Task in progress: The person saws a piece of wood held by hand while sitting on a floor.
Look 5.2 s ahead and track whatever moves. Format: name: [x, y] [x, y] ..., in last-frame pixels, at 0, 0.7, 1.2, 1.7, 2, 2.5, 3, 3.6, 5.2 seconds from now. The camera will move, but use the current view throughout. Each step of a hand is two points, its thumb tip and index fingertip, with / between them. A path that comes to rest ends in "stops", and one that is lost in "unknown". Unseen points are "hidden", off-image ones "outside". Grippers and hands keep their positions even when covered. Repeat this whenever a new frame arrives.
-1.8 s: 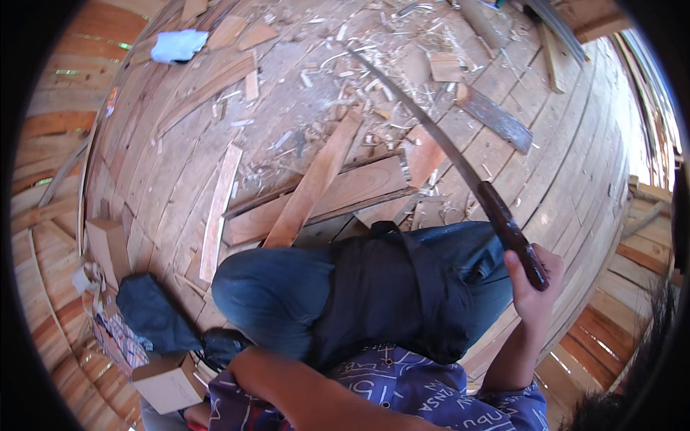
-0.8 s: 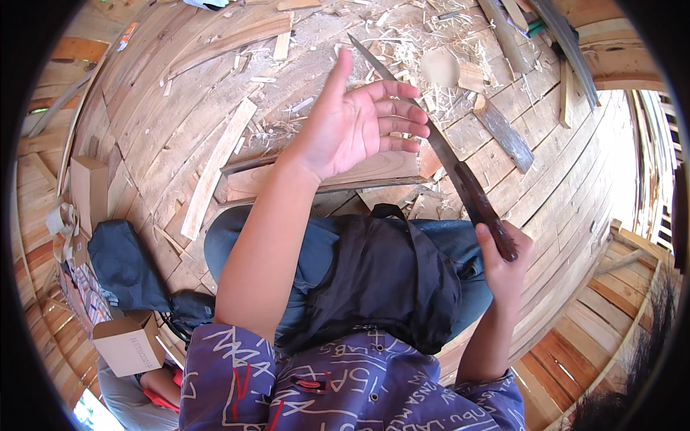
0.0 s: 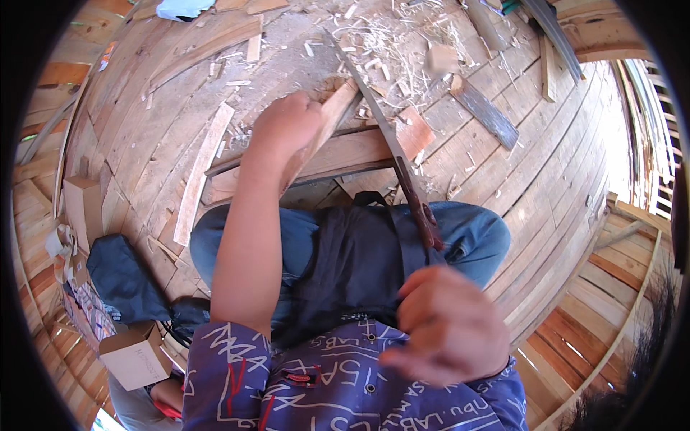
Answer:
hand saw with dark brown handle: [390, 140] [387, 136] [391, 124] [395, 130] [398, 128] [418, 142] [389, 113] [436, 166] [410, 149]
narrow light wooden plank: [321, 129] [325, 122] [330, 121] [331, 123] [331, 122] [331, 122] [336, 126] [332, 119] [345, 124]
left hand: [308, 107]/[302, 106] [325, 150]/[299, 122] [337, 143]/[302, 125] [335, 143]/[304, 126] [335, 142]/[304, 124] [337, 140]/[304, 123] [343, 145]/[309, 128] [337, 138]/[306, 119] [349, 143]/[316, 122]
right hand: [392, 363]/[411, 346] [405, 222]/[426, 201] [438, 196]/[455, 193] [447, 209]/[466, 207] [459, 202]/[479, 212] [498, 230]/[516, 247] [435, 159]/[450, 175] [515, 278]/[530, 294] [476, 248]/[487, 266]

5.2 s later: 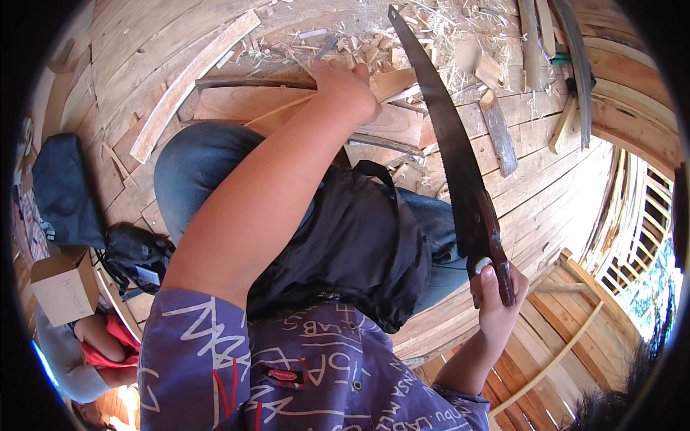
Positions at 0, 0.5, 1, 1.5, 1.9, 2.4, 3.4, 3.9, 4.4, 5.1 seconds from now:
hand saw with dark brown handle: [455, 145] [452, 144] [453, 148] [464, 167] [458, 153] [456, 153] [444, 143] [450, 142] [461, 159] [455, 150]
narrow light wooden plank: [382, 86] [390, 78] [383, 75] [381, 76] [382, 75] [380, 74] [368, 66] [371, 67] [368, 65] [373, 70]
left hand: [377, 107]/[349, 70] [393, 98]/[366, 69] [388, 92]/[369, 60] [384, 91]/[371, 56] [386, 89]/[370, 57] [383, 91]/[368, 55] [380, 80]/[355, 50] [380, 83]/[364, 53] [380, 78]/[362, 51] [381, 87]/[363, 57]
right hand: [483, 264]/[480, 282] [471, 267]/[476, 285] [469, 251]/[479, 275] [478, 262]/[487, 288] [472, 249]/[485, 273] [468, 243]/[477, 268] [460, 233]/[470, 256] [478, 244]/[489, 269] [501, 286]/[507, 303] [493, 268]/[504, 290]

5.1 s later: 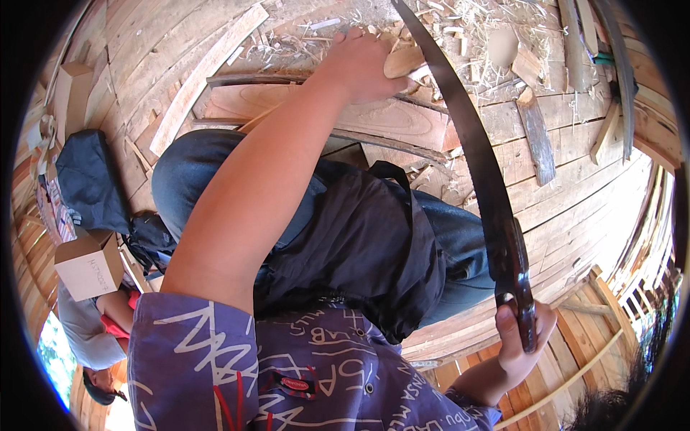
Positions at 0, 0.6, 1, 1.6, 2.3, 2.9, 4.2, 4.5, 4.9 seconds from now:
hand saw with dark brown handle: [482, 162] [472, 135] [481, 144] [489, 162] [488, 149] [491, 126] [507, 146] [514, 159] [496, 134]
narrow light wooden plank: [398, 64] [401, 60] [411, 68] [393, 48] [393, 56] [404, 59] [383, 43] [393, 48] [400, 54]
left hand: [406, 82]/[387, 48] [406, 78]/[386, 58] [414, 86]/[390, 64] [410, 74]/[373, 53] [403, 79]/[375, 56] [407, 78]/[378, 58] [391, 68]/[368, 45] [395, 71]/[372, 46] [404, 79]/[380, 55]
right hand: [503, 306]/[512, 329] [491, 258]/[496, 281] [497, 309]/[501, 320] [499, 271]/[497, 286] [517, 273]/[522, 293] [531, 243]/[538, 264] [541, 271]/[552, 267] [545, 298]/[555, 288] [535, 272]/[545, 276]

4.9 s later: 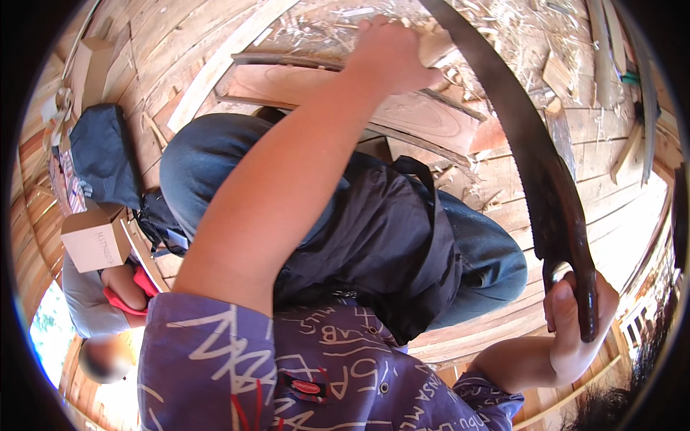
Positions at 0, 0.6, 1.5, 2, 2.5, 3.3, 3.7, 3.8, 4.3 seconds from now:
hand saw with dark brown handle: [526, 138] [540, 149] [532, 144] [535, 149] [526, 119] [525, 133] [542, 168] [539, 171] [530, 131]
right hand: [553, 285]/[561, 290] [579, 320]/[572, 322] [564, 297]/[562, 312] [568, 331]/[563, 338] [571, 251]/[569, 277] [560, 263]/[559, 283] [572, 354]/[564, 350] [571, 366]/[565, 358] [586, 320]/[584, 306]

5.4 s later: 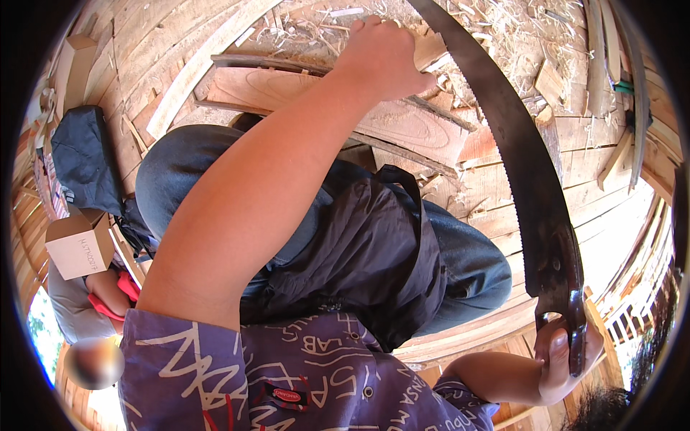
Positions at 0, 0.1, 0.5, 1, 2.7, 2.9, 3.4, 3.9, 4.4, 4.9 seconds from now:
hand saw with dark brown handle: [522, 149] [525, 150] [527, 152] [528, 193] [525, 170] [525, 186] [527, 186] [525, 179] stops
right hand: [566, 334]/[553, 337] [568, 335]/[555, 338] [569, 321]/[561, 319] [545, 370]/[556, 355] [558, 332]/[555, 327] [547, 381]/[559, 361] [545, 347]/[535, 348] [547, 345]/[537, 344] [546, 345]/[537, 342] [537, 345]/[537, 338]

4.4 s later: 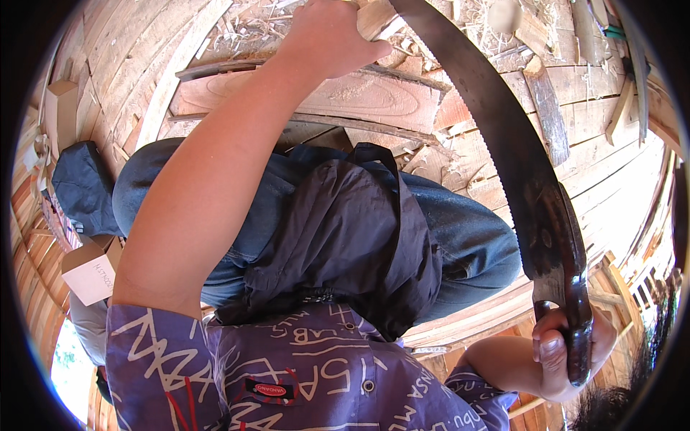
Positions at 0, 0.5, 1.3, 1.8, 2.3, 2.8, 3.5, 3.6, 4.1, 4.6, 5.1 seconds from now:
hand saw with dark brown handle: [509, 135] [508, 133] [501, 93] [533, 148] [468, 66] [524, 156] [473, 72] [492, 93] [519, 145] [477, 80] [527, 163]
narrow light wooden plank: [370, 19] [367, 19] [372, 22] [376, 18] [390, 27] [382, 23] [386, 21] [396, 24] [387, 20] stops
left hand: [384, 44]/[358, 28] [383, 43]/[361, 25] [381, 44]/[360, 24] [385, 45]/[361, 22] [385, 50]/[358, 22] [383, 48]/[359, 16] [387, 50]/[357, 24] [396, 51]/[367, 23] [388, 48]/[358, 29] [390, 54]/[362, 34] [386, 47]/[361, 24]
right hand: [550, 340]/[545, 330] [542, 337]/[546, 325] [566, 238]/[563, 245] [576, 374]/[574, 354] [526, 184]/[527, 191] [559, 378]/[570, 362] [541, 226]/[552, 255] [546, 265]/[554, 286] [556, 349]/[560, 351] [542, 235]/[551, 266] [543, 372]/[559, 360]

